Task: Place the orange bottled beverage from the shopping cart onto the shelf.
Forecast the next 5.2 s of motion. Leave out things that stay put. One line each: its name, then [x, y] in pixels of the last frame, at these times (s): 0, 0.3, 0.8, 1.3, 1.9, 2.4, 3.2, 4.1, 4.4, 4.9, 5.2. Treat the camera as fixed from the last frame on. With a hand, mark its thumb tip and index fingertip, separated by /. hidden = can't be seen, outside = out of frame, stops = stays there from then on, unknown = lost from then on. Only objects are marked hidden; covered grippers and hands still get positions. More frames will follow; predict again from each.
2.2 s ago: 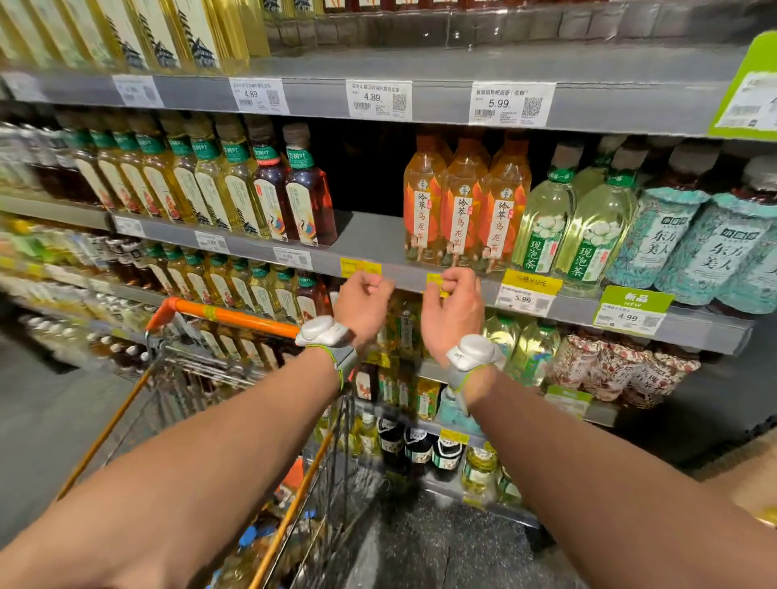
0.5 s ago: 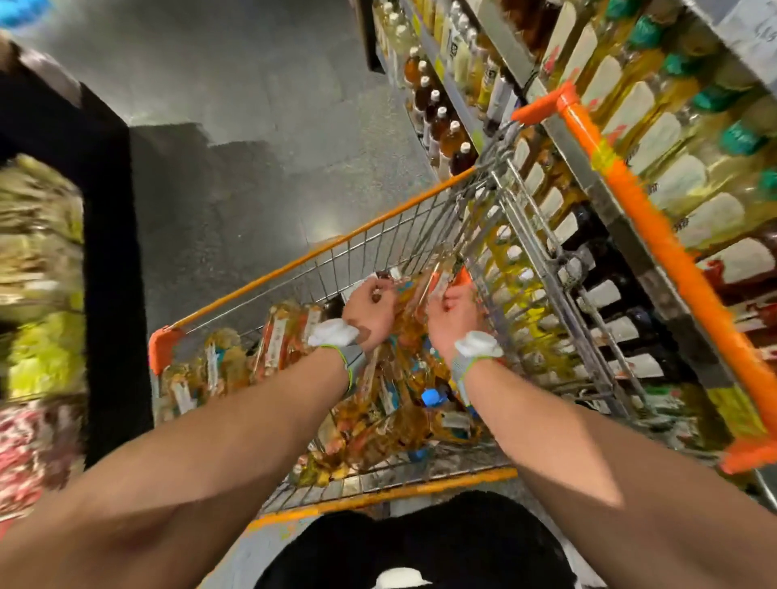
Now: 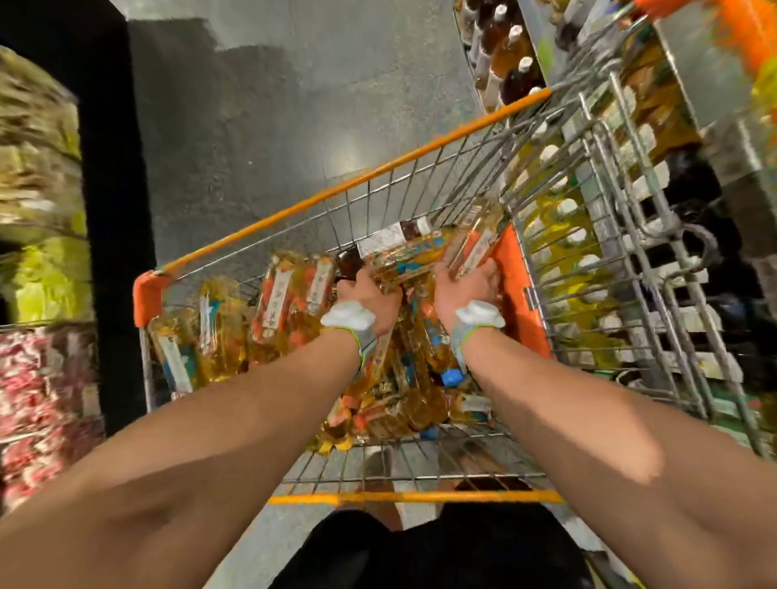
orange-label tea bottle: [374, 359] [371, 360] [356, 354] outside hidden hidden hidden hidden hidden hidden hidden
orange-label tea bottle: [474, 243] [472, 248] [477, 269] [705, 428] outside hidden hidden hidden hidden hidden hidden
left hand: [399, 288]/[370, 275] [399, 297]/[366, 285] [414, 267]/[394, 238] [686, 367]/[657, 237] unknown
right hand: [443, 262]/[492, 262] [440, 264]/[476, 281] [442, 289]/[490, 280] [623, 409]/[694, 443] outside unknown

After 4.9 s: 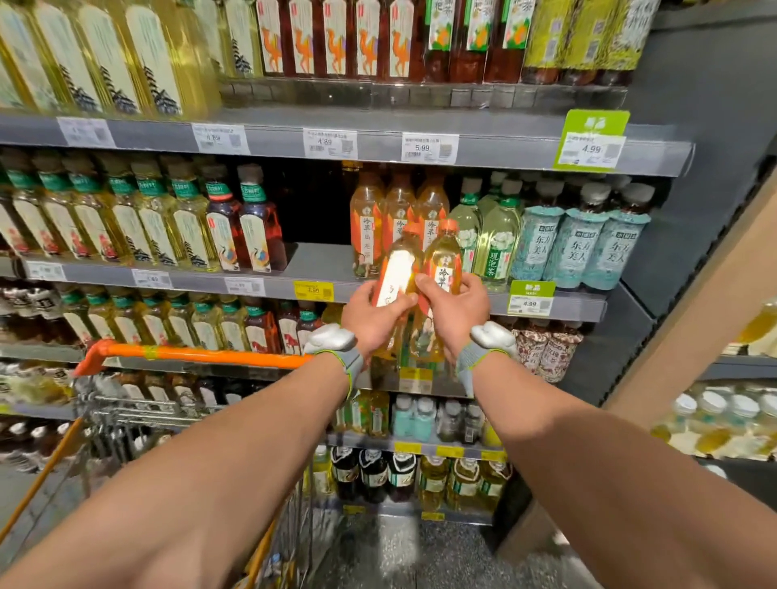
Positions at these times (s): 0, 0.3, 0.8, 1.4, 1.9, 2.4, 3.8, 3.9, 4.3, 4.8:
orange-label tea bottle: [396, 285] [373, 245] [374, 219] [375, 225] [385, 226] [399, 228] stops
orange-label tea bottle: [437, 289] [442, 262] [440, 239] [438, 229] [435, 233] [436, 226] [435, 223] [433, 232] stops
left hand: [417, 294]/[397, 289] [398, 260]/[379, 254] [394, 233]/[373, 227] [395, 238]/[375, 233] [405, 239]/[379, 232] [414, 245]/[382, 208] [353, 230]/[353, 221] [351, 232]/[344, 219] [328, 294]/[334, 291] [191, 383]/[200, 378]
right hand: [418, 276]/[446, 277] [425, 260]/[451, 256] [420, 237]/[441, 233] [418, 231]/[442, 223] [415, 240]/[446, 225] [418, 236]/[455, 212] [429, 221]/[461, 195] [427, 225]/[449, 203] [376, 287]/[378, 290] [238, 376]/[244, 376]

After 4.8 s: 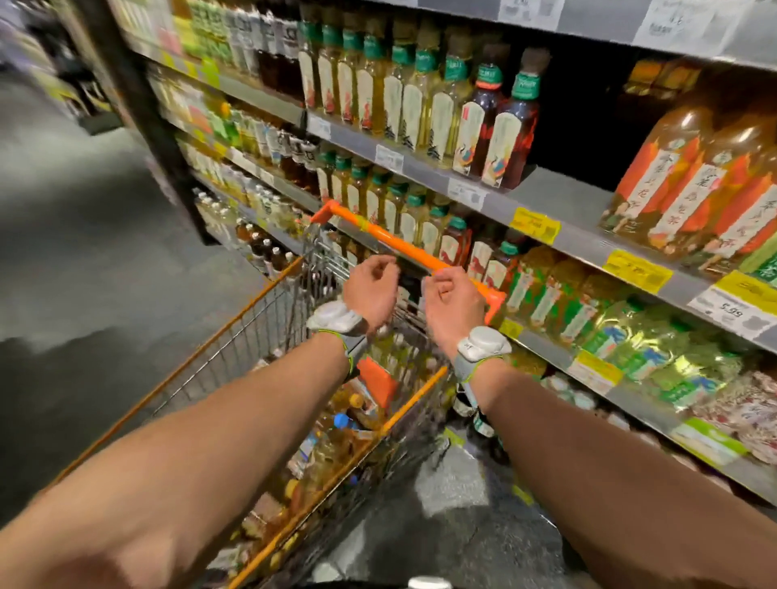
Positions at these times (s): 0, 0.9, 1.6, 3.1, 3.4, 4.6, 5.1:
orange-label tea bottle: hidden [168, 433] [155, 434] [209, 381] [280, 335] [610, 435] [616, 398]
orange-label tea bottle: hidden [193, 413] [186, 420] [243, 381] [313, 340] [664, 452] [695, 457]
left hand: [390, 265]/[397, 264] [232, 375]/[237, 372] [163, 453]/[161, 446] [237, 359]/[232, 367] [304, 319]/[301, 322] [587, 395]/[596, 399] [605, 397]/[632, 330]
right hand: [427, 278]/[432, 280] [259, 364]/[271, 362] [194, 436]/[207, 428] [249, 358]/[259, 365] [322, 318]/[328, 332] [671, 457]/[695, 424] [688, 462]/[700, 410]

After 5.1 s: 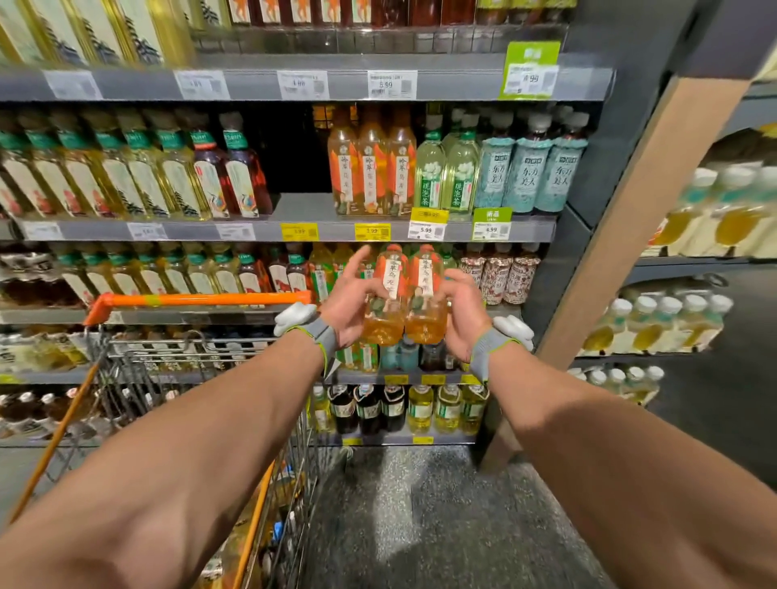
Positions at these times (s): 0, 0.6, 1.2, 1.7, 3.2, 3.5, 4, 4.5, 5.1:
orange-label tea bottle: [387, 295] [360, 279] [351, 208] [337, 175] [344, 163] [344, 145] stops
orange-label tea bottle: [425, 295] [398, 278] [396, 210] [386, 171] [399, 162] stops
left hand: [386, 300]/[380, 258] [379, 257]/[364, 262] [365, 202]/[354, 209] [355, 180]/[337, 157] [355, 171]/[328, 157] [361, 169]/[342, 128] [360, 181]/[378, 138] stops
right hand: [432, 304]/[428, 279] [373, 260]/[397, 265] [383, 213]/[392, 209] [368, 179]/[387, 173] [382, 168]/[423, 130] [389, 165]/[430, 127] [387, 170]/[425, 132] [390, 170]/[423, 131] [388, 167]/[418, 135]

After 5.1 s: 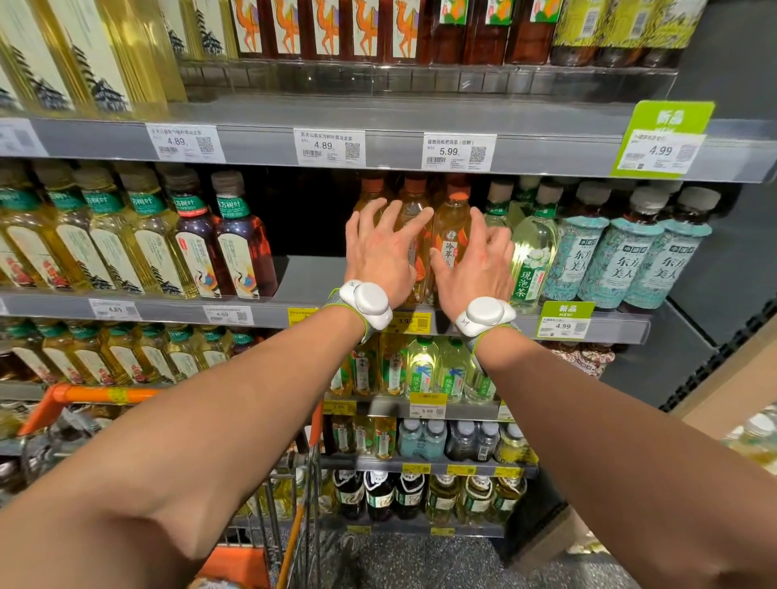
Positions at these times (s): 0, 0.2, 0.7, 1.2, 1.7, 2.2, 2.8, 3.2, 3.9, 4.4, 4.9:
left hand: [399, 258]/[423, 208] [399, 249]/[413, 202] [373, 254]/[362, 221] [369, 264]/[344, 244] [374, 393]/[369, 387] [211, 553]/[206, 545] outside outside outside outside outside
right hand: [436, 250]/[480, 210] [440, 230]/[478, 203] [436, 214]/[471, 224] [440, 263]/[469, 258] [424, 380]/[435, 381] [252, 524]/[272, 521] outside outside outside outside outside

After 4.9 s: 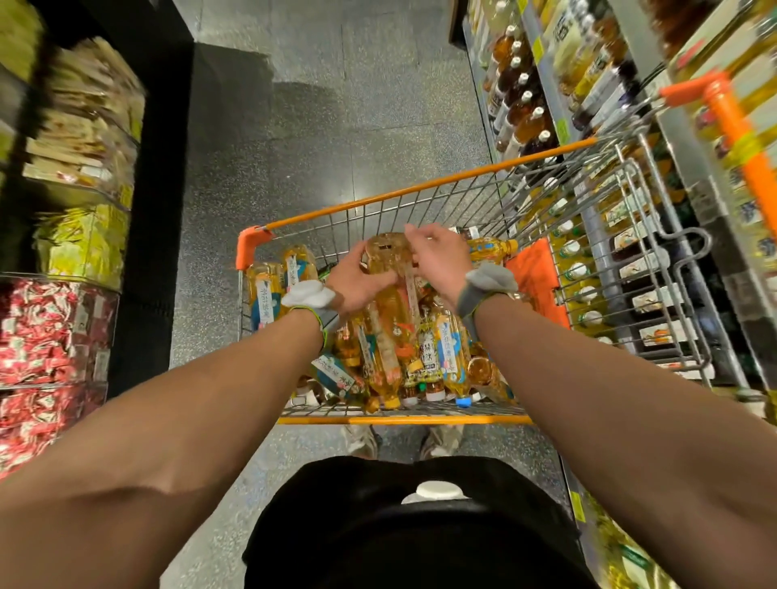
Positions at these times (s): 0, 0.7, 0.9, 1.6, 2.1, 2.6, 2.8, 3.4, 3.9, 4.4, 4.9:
orange-label tea bottle: [395, 291] [317, 242] [337, 241] [554, 280] outside outside outside hidden hidden hidden hidden
left hand: [406, 276]/[384, 249] [331, 233]/[284, 221] [359, 245]/[316, 224] [465, 253]/[477, 239] outside outside outside unknown
right hand: [407, 226]/[408, 244] [416, 254]/[395, 268] [417, 260]/[399, 276] [556, 277]/[568, 276] outside outside outside unknown

